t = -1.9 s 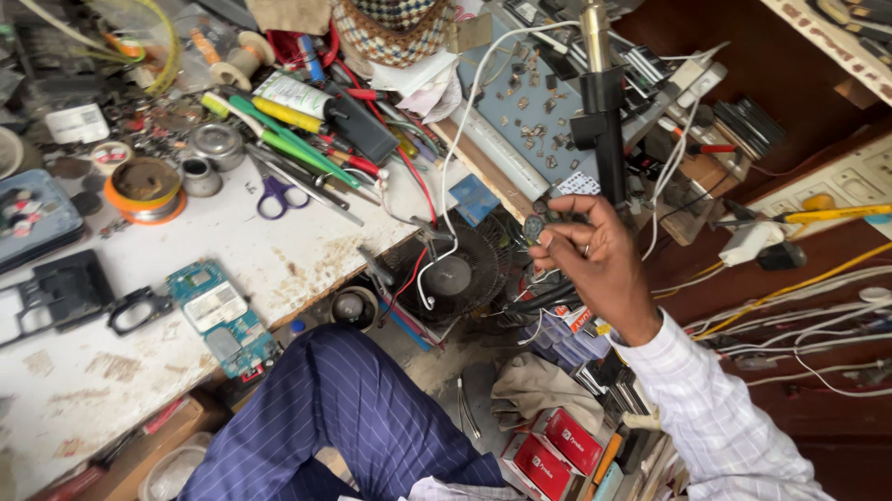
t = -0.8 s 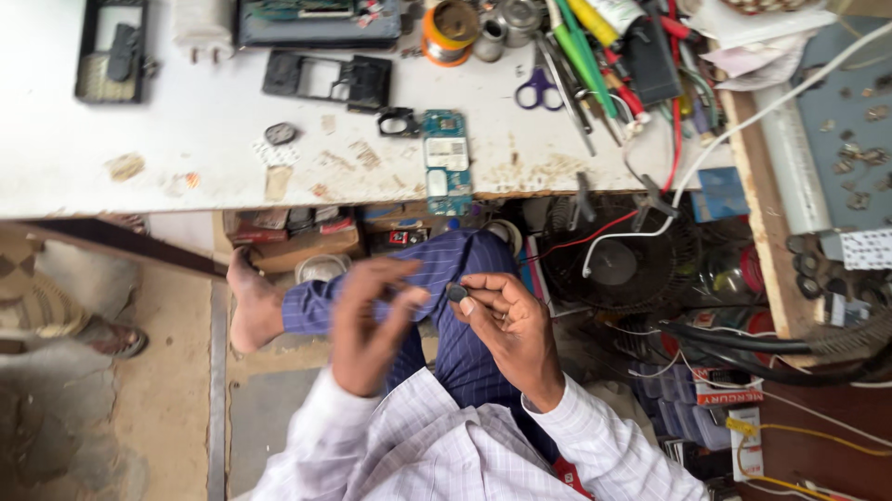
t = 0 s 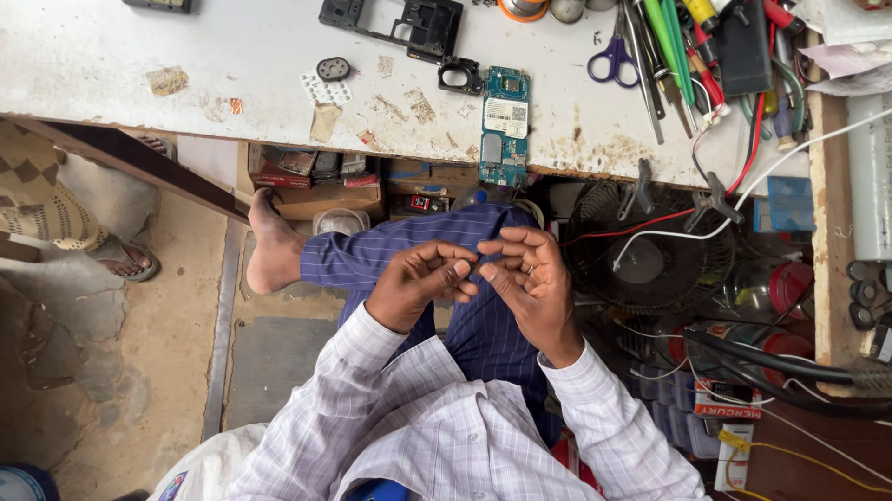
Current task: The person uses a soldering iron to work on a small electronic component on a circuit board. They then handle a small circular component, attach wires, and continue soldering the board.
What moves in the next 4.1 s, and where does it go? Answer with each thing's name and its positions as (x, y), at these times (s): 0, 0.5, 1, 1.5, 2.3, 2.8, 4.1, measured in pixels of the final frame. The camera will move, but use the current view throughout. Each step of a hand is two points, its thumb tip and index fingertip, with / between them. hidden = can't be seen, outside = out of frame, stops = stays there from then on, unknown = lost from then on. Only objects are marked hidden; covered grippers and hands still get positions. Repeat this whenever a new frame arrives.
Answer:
small round phone speaker, dark face: (474, 262) (480, 272) (472, 267) (468, 266) (447, 258) hidden (359, 229)
left hand: (459, 264)/(471, 259) (467, 278)/(478, 276) (469, 282)/(475, 278) (462, 278)/(470, 269) (456, 269)/(452, 239) (421, 273)/(425, 250) (371, 240)/(253, 187)
right hand: (488, 270)/(505, 233) (493, 268)/(501, 238) (488, 268)/(491, 252) (490, 264)/(484, 252) (483, 260)/(503, 219) (340, 65)/(339, 40) (347, 72)/(358, 72)

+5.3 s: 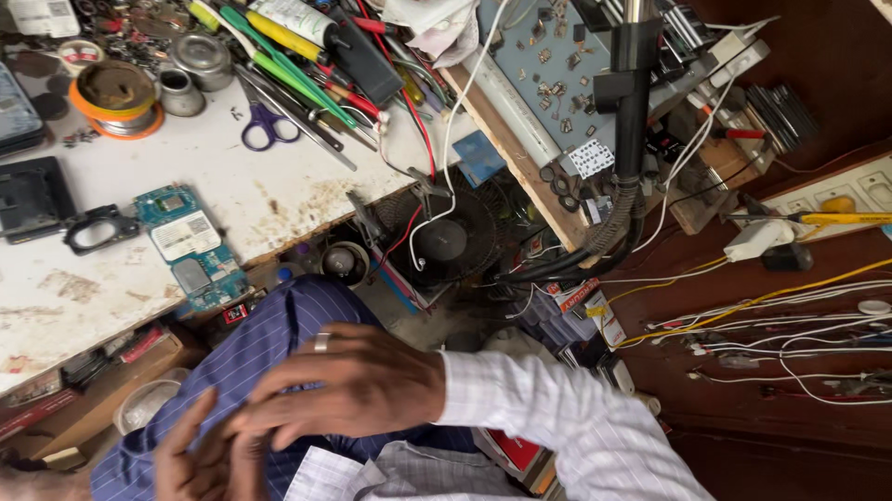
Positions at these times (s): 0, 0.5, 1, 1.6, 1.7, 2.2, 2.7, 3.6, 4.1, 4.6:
small round phone speaker, dark face: hidden (309, 387) (303, 388) (291, 387) (290, 388) (288, 384) (326, 351) (292, 386) stops
small round phone speaker, silver back: hidden hidden hidden hidden hidden hidden (357, 320) (302, 380) (299, 389) (298, 381)
left hand: (251, 422)/(208, 399) (298, 397)/(278, 377) (289, 399)/(282, 384) (277, 394)/(276, 386) (276, 395)/(275, 387) (278, 390)/(280, 365) (308, 367)/(317, 348) (298, 394)/(295, 363) (306, 393)/(298, 364) (305, 387)/(299, 359)
right hand: (282, 450)/(241, 431) (539, 221)/(558, 185) (569, 197)/(579, 198) (568, 193)/(577, 200) (570, 192)/(580, 204) (580, 180)/(579, 186) (382, 313)/(362, 309) (321, 391)/(316, 377) (316, 396)/(313, 378) (322, 382)/(316, 358)

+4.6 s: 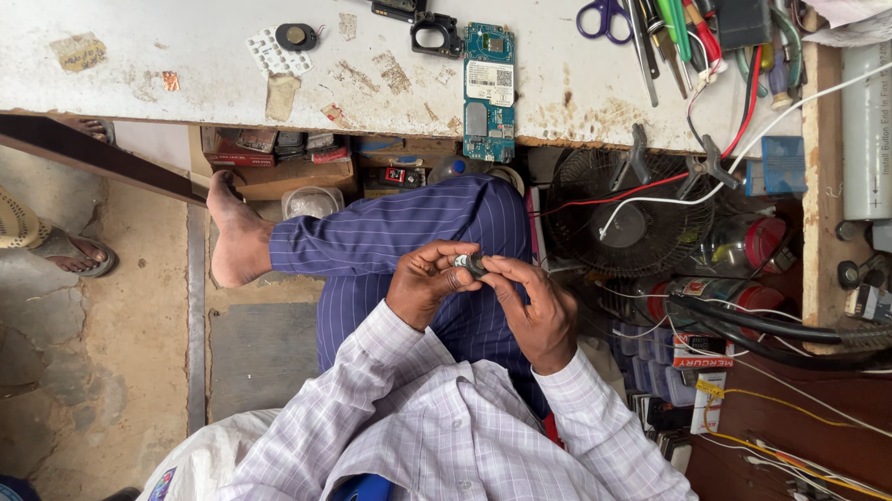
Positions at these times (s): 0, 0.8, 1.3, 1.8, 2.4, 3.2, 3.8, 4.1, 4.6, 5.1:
small round phone speaker, dark face: (461, 260) (467, 259) (477, 258) (474, 258) (471, 257) (485, 274) (476, 271) (464, 269) (454, 266) (456, 268)
small round phone speaker, silver back: (477, 264) (503, 254) (505, 260) (497, 263) (496, 260) (518, 272) (501, 272) (491, 270) (481, 266) (482, 268)
left hand: (468, 272)/(474, 247) (468, 267)/(473, 241) (481, 272)/(483, 237) (481, 264)/(485, 243) (484, 267)/(473, 221) (496, 283)/(501, 267) (488, 277)/(494, 266) (479, 275)/(483, 265) (470, 272)/(474, 265) (473, 273)/(476, 267)
right hand: (492, 278)/(502, 257) (518, 261)/(522, 241) (518, 265)/(510, 245) (510, 268)/(503, 250) (504, 267)/(500, 252) (525, 282)/(526, 261) (801, 299)/(810, 282) (883, 300)/(890, 263) (848, 267)/(862, 250) (865, 249)/(890, 217)

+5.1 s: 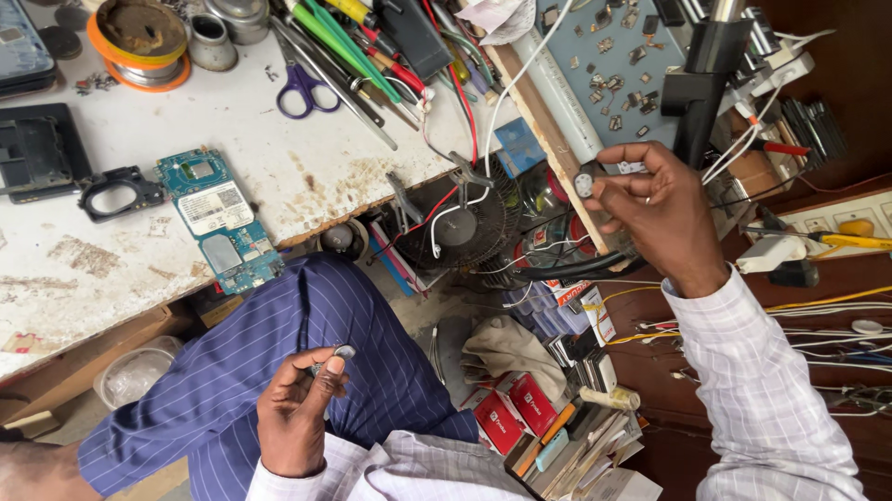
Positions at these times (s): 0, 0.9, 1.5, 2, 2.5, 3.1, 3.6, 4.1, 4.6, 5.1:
small round phone speaker, silver back: (343, 352) (351, 348) (449, 290) hidden hidden hidden hidden hidden hidden hidden
small round phone speaker with thin wires: (584, 184) (455, 278) (496, 285) (508, 349) (520, 342) (536, 316) (361, 340) (273, 370) (228, 365) (154, 394)
left hand: (335, 364)/(336, 354) (344, 360)/(345, 349) (441, 296)/(442, 285) (604, 207)/(626, 191) (594, 212)/(620, 186) (574, 233)/(603, 209) (349, 357)/(349, 334) (257, 404)/(253, 391) (209, 424)/(196, 409) (112, 456)/(83, 451)
right hand: (600, 188)/(602, 157) (474, 280)/(467, 267) (516, 295)/(512, 279) (521, 352)/(519, 343) (535, 345)/(528, 332) (553, 326)/(545, 310) (386, 338)/(374, 323) (296, 354)/(279, 341) (251, 334)/(231, 326) (194, 376)/(188, 360)

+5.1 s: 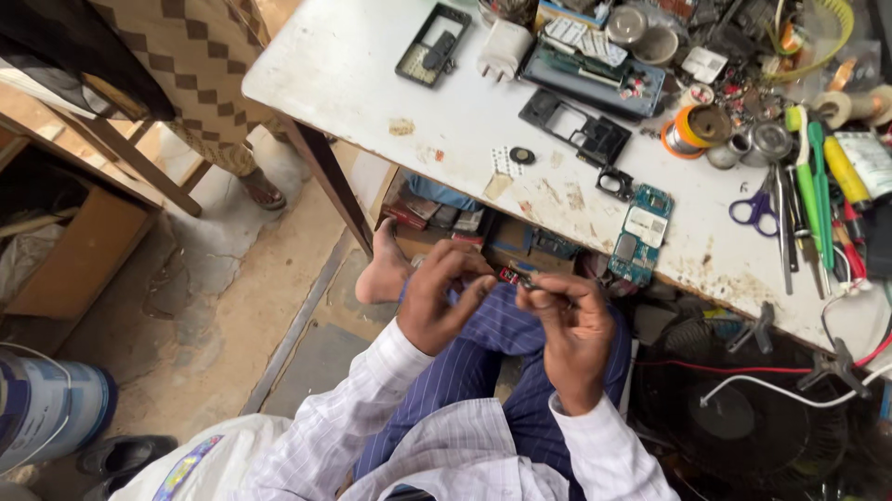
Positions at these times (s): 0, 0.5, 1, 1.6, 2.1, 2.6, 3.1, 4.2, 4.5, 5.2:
small round phone speaker with thin wires: (524, 281) (511, 293) (509, 295) (519, 305) (550, 313) (595, 332) (617, 334) (620, 314) (624, 322) (625, 324)
left hand: (490, 286)/(487, 273) (492, 300)/(489, 283) (484, 286)/(487, 288) (502, 297)/(493, 289) (502, 275)/(502, 278) (573, 309)/(577, 309) (596, 310)/(601, 303) (617, 331)/(631, 288) (606, 332)/(637, 295) (601, 333)/(638, 300)
right hand: (540, 294)/(545, 284) (510, 309)/(526, 299) (509, 315)/(537, 290) (521, 323)/(550, 293) (547, 330)/(595, 293) (589, 350)/(639, 326) (608, 351)/(661, 336) (625, 346)/(675, 335) (639, 341)/(700, 332) (637, 341)/(691, 328)

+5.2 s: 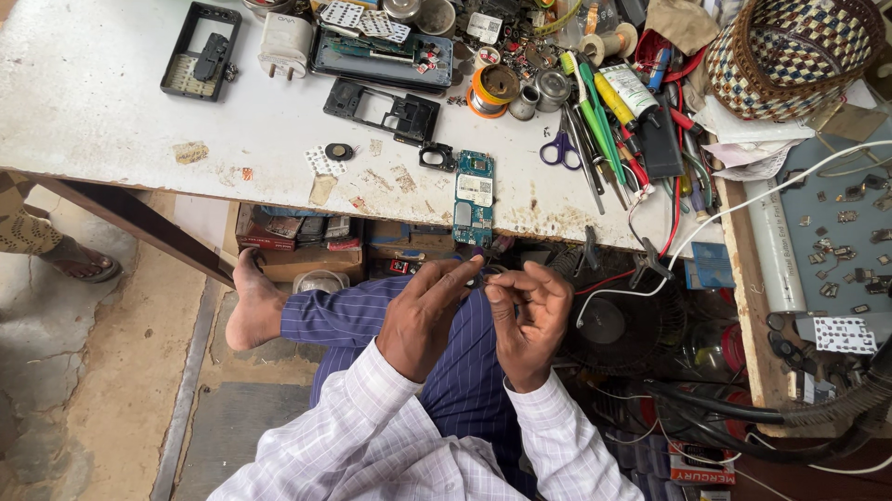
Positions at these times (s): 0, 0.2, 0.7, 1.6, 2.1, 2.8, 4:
small round phone speaker with thin wires: (477, 280) (478, 283) (474, 276) (470, 163) (469, 162) (454, 158) (455, 172)
left hand: (459, 295)/(476, 255) (457, 295)/(479, 257) (458, 299)/(470, 266) (470, 178)/(472, 160) (465, 179)/(467, 157) (454, 179)/(455, 151) (450, 191)/(452, 165)
right hand: (493, 290)/(529, 263) (494, 292)/(526, 254) (493, 283)/(516, 239) (533, 295)/(546, 263) (521, 296)/(532, 267) (598, 169)/(606, 166) (629, 169)/(646, 166)

